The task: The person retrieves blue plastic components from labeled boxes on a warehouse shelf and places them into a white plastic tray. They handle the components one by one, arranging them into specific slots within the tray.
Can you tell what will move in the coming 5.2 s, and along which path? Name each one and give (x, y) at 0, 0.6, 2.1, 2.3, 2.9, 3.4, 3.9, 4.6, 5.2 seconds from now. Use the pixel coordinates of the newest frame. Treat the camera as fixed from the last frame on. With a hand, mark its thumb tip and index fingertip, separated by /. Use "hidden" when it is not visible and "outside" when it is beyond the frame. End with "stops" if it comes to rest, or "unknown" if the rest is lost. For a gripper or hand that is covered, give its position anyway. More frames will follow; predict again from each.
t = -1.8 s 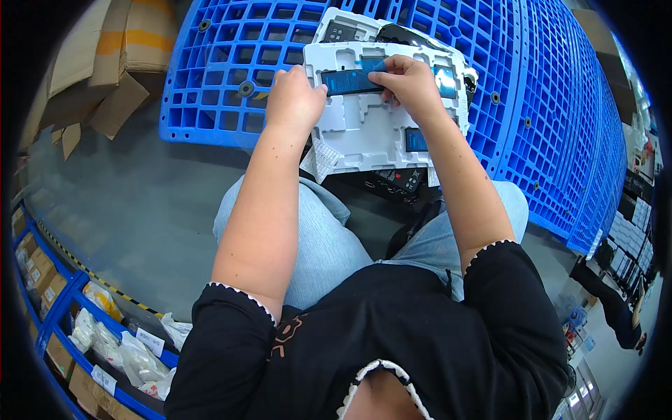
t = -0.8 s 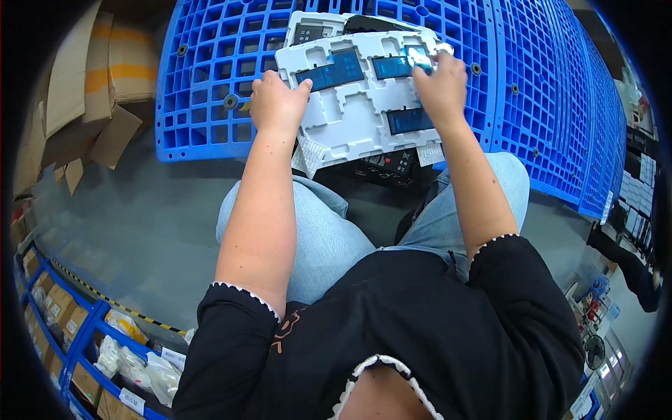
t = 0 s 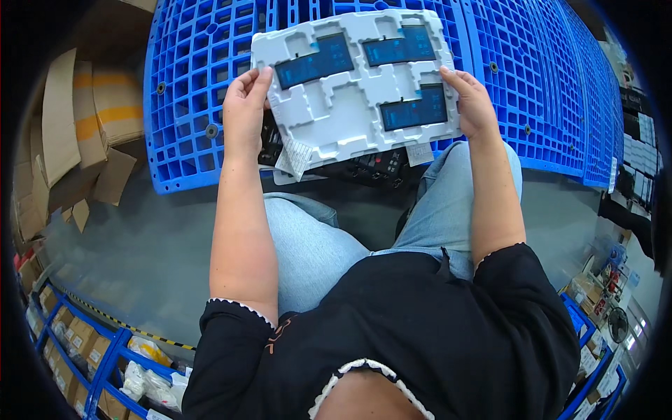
white plastic battery tray: (357, 89) (366, 88) (366, 91) (350, 85) (345, 67) (363, 69) (366, 54) (349, 74) (344, 74)
left hand: (267, 70)/(265, 72) (277, 106)/(283, 92) (304, 144)/(303, 130) (296, 128)/(299, 122) (263, 112)/(273, 106) (268, 127)/(261, 130) (244, 98)/(239, 99) (242, 74)/(274, 51) (240, 73)/(276, 47)
right hand: (442, 67)/(441, 72) (445, 64)/(440, 69) (443, 48)/(437, 51) (419, 23)/(416, 23) (426, 41)/(420, 42) (456, 56)/(449, 59) (470, 61)/(461, 62) (424, 82)/(464, 41) (447, 130)/(431, 101)

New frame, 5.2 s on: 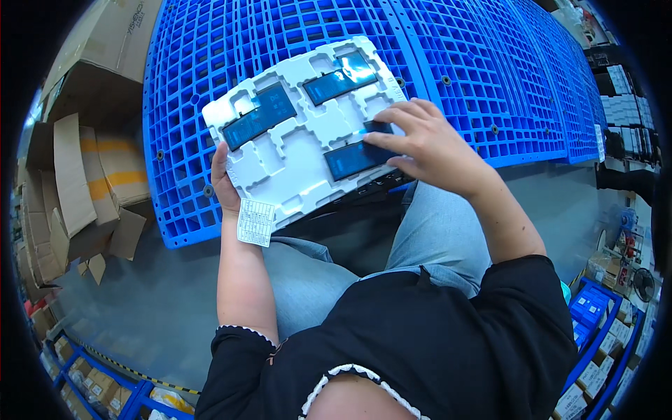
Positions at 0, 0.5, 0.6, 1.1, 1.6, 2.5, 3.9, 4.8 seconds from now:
white plastic battery tray: (307, 128) (321, 127) (331, 121) (471, 107) (480, 129) (482, 129) (482, 129) hidden
L-shaped battery with blue film: (359, 155) (481, 146) (481, 146) (481, 146) (481, 146) (481, 146) (481, 146) hidden
black plastic battery tray: (373, 187) (373, 187) (373, 187) (373, 187) (333, 156) (329, 154) (342, 167) hidden
left hand: (221, 144)/(245, 117) (211, 147)/(247, 119) (205, 150)/(257, 118) (223, 132)/(259, 116) (242, 131)/(246, 132) (265, 158)/(258, 167) (310, 353)/(303, 335) outside
right hand: (395, 158)/(373, 136) (412, 120)/(401, 108) (425, 115)/(414, 103) (505, 150)/(503, 144) (494, 166)/(498, 179) (413, 144)/(412, 145) (426, 195)/(435, 141) (266, 359)/(273, 345)

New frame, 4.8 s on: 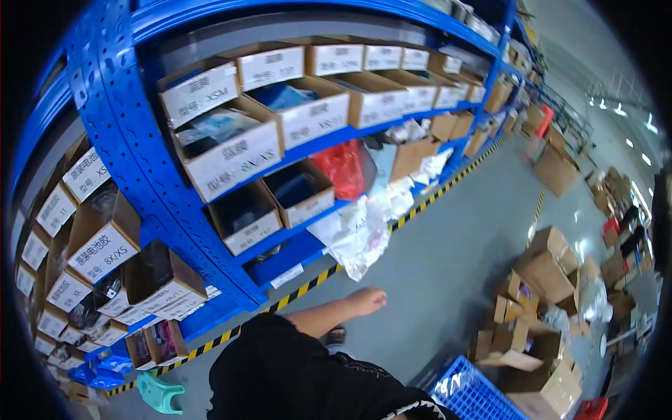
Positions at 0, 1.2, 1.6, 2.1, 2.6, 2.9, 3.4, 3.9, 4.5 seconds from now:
clear backing sheet with blue films: hidden hidden (250, 63) (256, 50) (270, 35) (273, 59) (288, 67) (259, 91) (258, 57)
left hand: (384, 304)/(385, 297) (243, 157)/(236, 151) (234, 164)/(222, 164) (237, 161)/(217, 163) (237, 145)/(220, 136) (280, 75)/(244, 65) (282, 70)/(274, 86) (238, 64)/(239, 82) (267, 68)/(253, 62)
right hand: (423, 377)/(421, 381) (282, 44)/(285, 35) (269, 66)/(264, 55) (264, 48)/(260, 42) (275, 29)/(273, 27) (269, 65)/(266, 54) (289, 59)/(279, 53) (309, 50)/(306, 48) (290, 58)/(272, 72)

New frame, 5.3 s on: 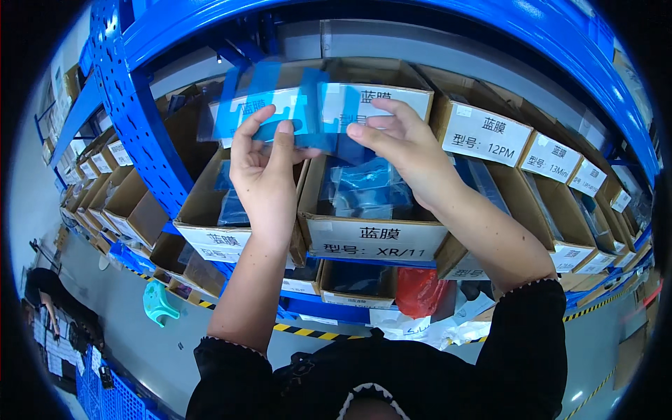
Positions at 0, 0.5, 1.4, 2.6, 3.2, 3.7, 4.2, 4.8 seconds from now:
clear backing sheet with blue films: (281, 107) (320, 107) (333, 103) (325, 153) (313, 125) (257, 117) (289, 129) (328, 147)
L-shaped blue film piece: hidden hidden hidden hidden (350, 130) (366, 110) (381, 129) (332, 65)
left hand: (289, 123)/(276, 109) (328, 148)/(300, 118) (301, 134)/(303, 127) (296, 148)/(306, 162) (224, 97)/(281, 123) (225, 94)/(239, 103) (270, 117)/(251, 83) (315, 138)/(296, 95)
right hand: (355, 124)/(370, 108) (368, 117)/(357, 120) (361, 133)/(387, 59) (355, 160)/(357, 144) (380, 135)/(389, 125) (403, 121)/(415, 97) (414, 120)/(416, 115) (355, 148)/(356, 72)

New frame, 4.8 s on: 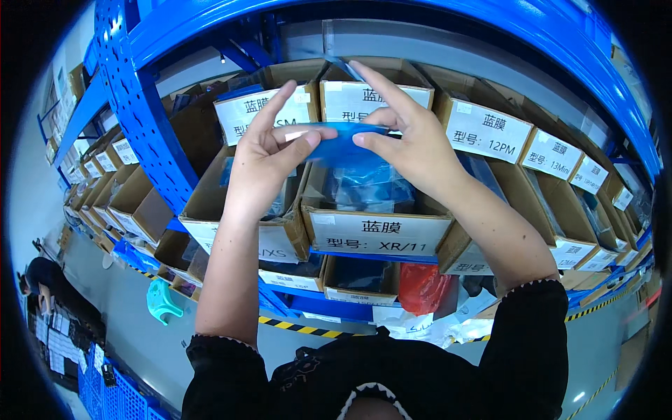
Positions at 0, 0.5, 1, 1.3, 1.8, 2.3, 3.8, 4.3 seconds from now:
clear backing sheet with blue films: (331, 142) (326, 140) (257, 124) (304, 114) (341, 133) (350, 133) (277, 147) (354, 56)
L-shaped blue film piece: (334, 63) (327, 69) (415, 33) (418, 33) (396, 38) (405, 36) (501, 47) (513, 73)
L-shaped blue film piece: hidden hidden (387, 78) (370, 71) (351, 79) (360, 74) (462, 53) (475, 75)
L-shaped blue film piece: hidden hidden hidden hidden hidden hidden (420, 71) (442, 99)
left hand: (317, 133)/(299, 92) (300, 120)/(303, 152) (227, 102)/(234, 115) (288, 124)/(286, 100) (327, 126)/(312, 87) (328, 127)/(327, 144) (241, 86)/(245, 129) (335, 35)/(334, 28)
right hand: (357, 143)/(357, 70) (357, 135)/(356, 75) (413, 88)/(432, 51) (396, 95)/(424, 48) (366, 135)/(402, 53) (375, 124)/(413, 50) (459, 78)/(501, 48) (477, 105)/(511, 89)

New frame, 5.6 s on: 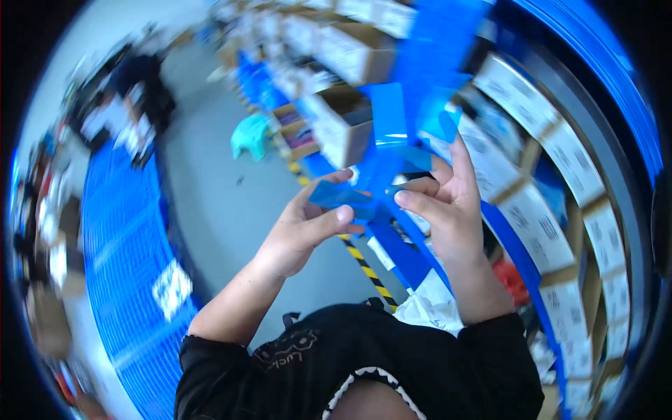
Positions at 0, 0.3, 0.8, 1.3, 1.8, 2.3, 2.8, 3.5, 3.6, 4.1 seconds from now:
L-shaped blue film piece: (441, 113) (185, 220) (136, 263) (136, 264) (142, 333) (173, 348) (172, 346) (173, 350) stops
L-shaped blue film piece: (393, 126) (185, 257) (147, 282) (155, 282) (156, 332) (190, 349) stops
L-shaped blue film piece: (344, 198) (202, 304) (168, 306) (177, 291) (209, 371) (208, 349) (203, 343) stops
left hand: (351, 205)/(353, 176) (212, 305)/(218, 294) (174, 299)/(179, 294) (175, 288)/(174, 285) (209, 370)/(209, 369) (208, 350)/(207, 350) (205, 347)/(204, 347) stops
right hand: (402, 196)/(434, 120) (208, 291)/(198, 227) (156, 279)/(150, 262) (151, 272)/(141, 262) (158, 336)/(143, 329) (186, 344)/(174, 343) (187, 341)/(174, 339) (187, 343)/(174, 343) stops

